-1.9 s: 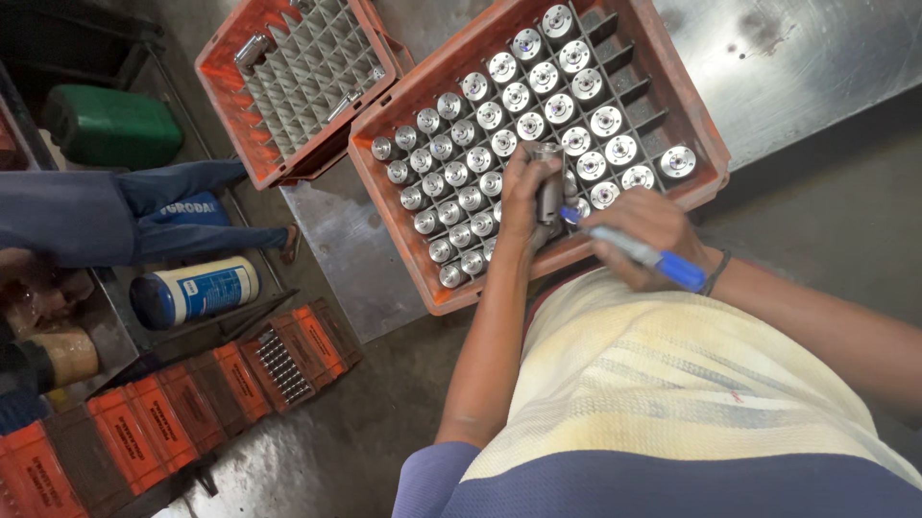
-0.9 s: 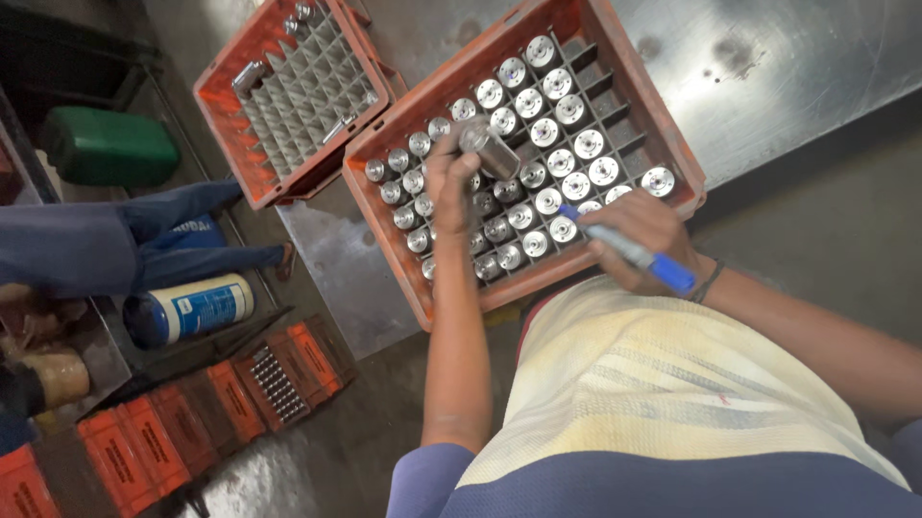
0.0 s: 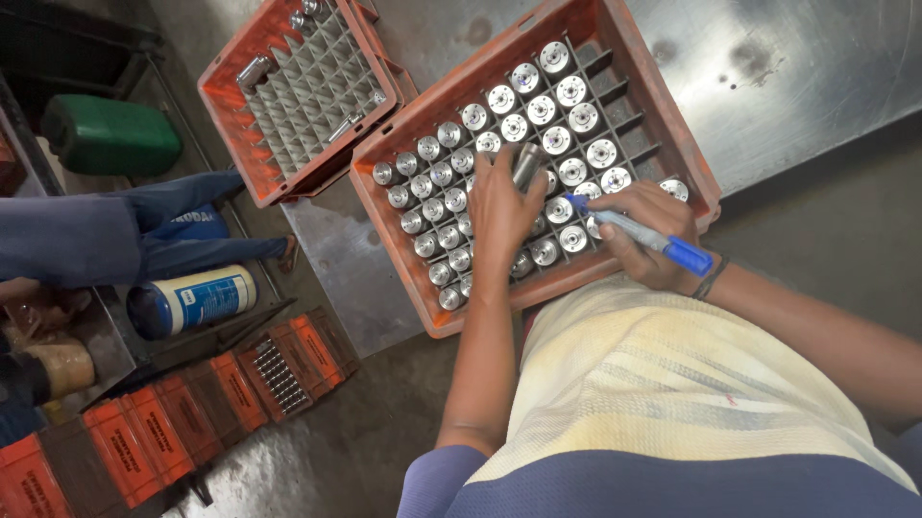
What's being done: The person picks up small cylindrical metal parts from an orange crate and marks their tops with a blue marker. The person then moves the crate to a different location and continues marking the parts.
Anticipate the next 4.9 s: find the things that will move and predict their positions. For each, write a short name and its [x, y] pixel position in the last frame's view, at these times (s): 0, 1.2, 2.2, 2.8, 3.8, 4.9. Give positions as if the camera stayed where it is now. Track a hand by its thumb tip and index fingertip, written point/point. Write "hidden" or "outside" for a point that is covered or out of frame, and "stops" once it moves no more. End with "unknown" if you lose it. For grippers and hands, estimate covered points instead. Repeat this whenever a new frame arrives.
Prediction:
blue marker: [643, 235] [624, 220] [601, 236] [615, 214] [623, 197] [606, 219]
cylindrical metal part: [526, 165] hidden [506, 142] stops
cylindrical metal part: [514, 127] [538, 166] hidden [517, 126] stops
cylindrical metal part: [500, 99] [500, 99] [490, 122] [534, 161] [503, 98] [503, 98]
cylindrical metal part: [474, 117] [474, 117] [474, 117] [474, 117] [475, 105] [523, 173]
left hand: [542, 172]/[522, 154] [535, 143]/[541, 129] [467, 108]/[494, 96] [527, 139]/[534, 129] [495, 116]/[466, 110] [522, 148]/[524, 140]
right hand: [601, 226]/[594, 211] [575, 223]/[569, 205] [573, 216]/[566, 198] [574, 215]/[567, 202] [583, 192]/[577, 174] [564, 222]/[551, 202]

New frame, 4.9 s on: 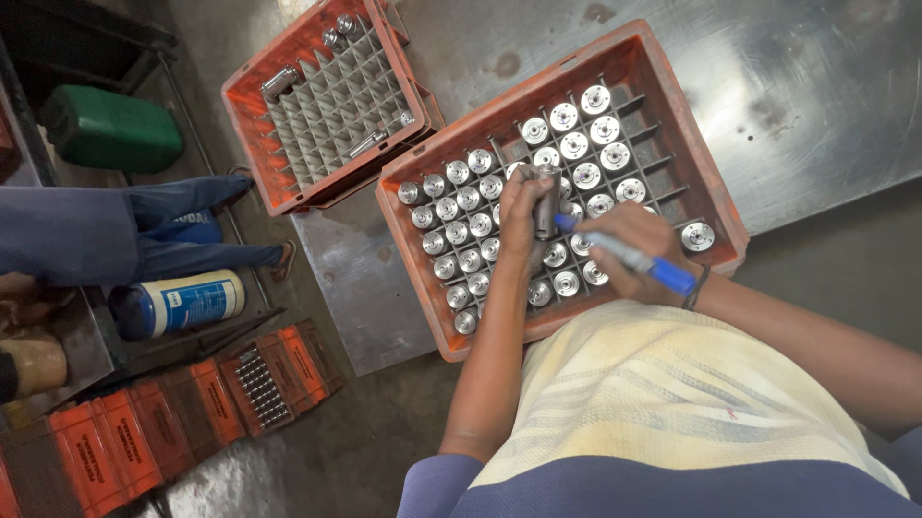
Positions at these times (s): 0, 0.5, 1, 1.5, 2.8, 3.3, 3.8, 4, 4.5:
blue marker: [630, 256] [633, 244] [601, 275] [614, 269] [672, 259] [697, 257] [715, 249] [721, 236] [712, 236]
cylindrical metal part: [546, 204] [506, 145] stops
cylindrical metal part: [480, 161] [479, 163] [490, 179] [534, 213] [481, 158] stops
left hand: [543, 179]/[545, 171] [506, 177]/[470, 147] [468, 163]/[487, 153] [533, 188]/[536, 181] [505, 195]/[476, 184] [521, 193]/[489, 187] stops
right hand: [587, 255]/[576, 235] [593, 239]/[586, 220] [574, 254]/[564, 238] [576, 264]/[566, 246] [638, 257]/[625, 245] [660, 240]/[656, 223] [679, 225]/[678, 209] [683, 219]/[678, 203] [673, 222]/[665, 208]

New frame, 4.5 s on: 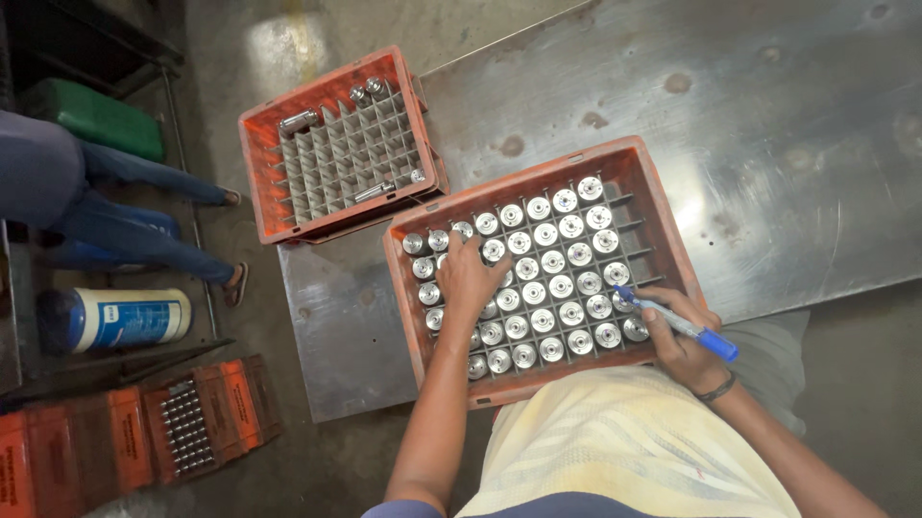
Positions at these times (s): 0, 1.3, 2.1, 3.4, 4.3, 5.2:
blue marker: [680, 324] [674, 313] [616, 344] [613, 333] [623, 331] [583, 356]
cylindrical metal part: [493, 250] [455, 262] [508, 289] [485, 255] [490, 249] [490, 249]
cylindrical metal part: [513, 288] [513, 288] hidden hidden [499, 274] [521, 287]
left hand: [510, 259]/[480, 246] [430, 248]/[457, 242] [491, 269]/[510, 263] [489, 269]/[479, 247] [508, 278]/[483, 263] [509, 263]/[513, 256]
right hand: [647, 306]/[641, 292] [641, 299]/[633, 287] [577, 339]/[568, 319] [582, 326]/[571, 308] [589, 324]/[579, 306] [562, 337]/[550, 319]

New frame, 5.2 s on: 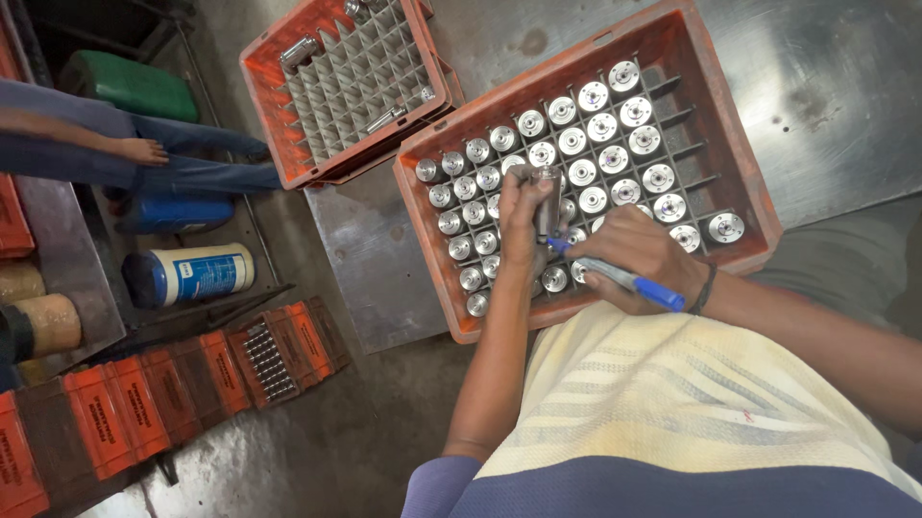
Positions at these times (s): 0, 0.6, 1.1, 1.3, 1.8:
blue marker: [619, 275] [649, 237] [622, 255] [626, 270] [649, 245]
cylindrical metal part: [547, 206] [530, 194] hidden hidden hidden
left hand: [536, 181]/[541, 172] [557, 201]/[529, 180] [521, 161]/[551, 158] [529, 169]/[553, 167] [557, 191]/[542, 179]
right hand: [595, 256]/[581, 238] [616, 232]/[605, 211] [595, 254]/[582, 232] [595, 257]/[583, 240] [610, 243]/[603, 222]

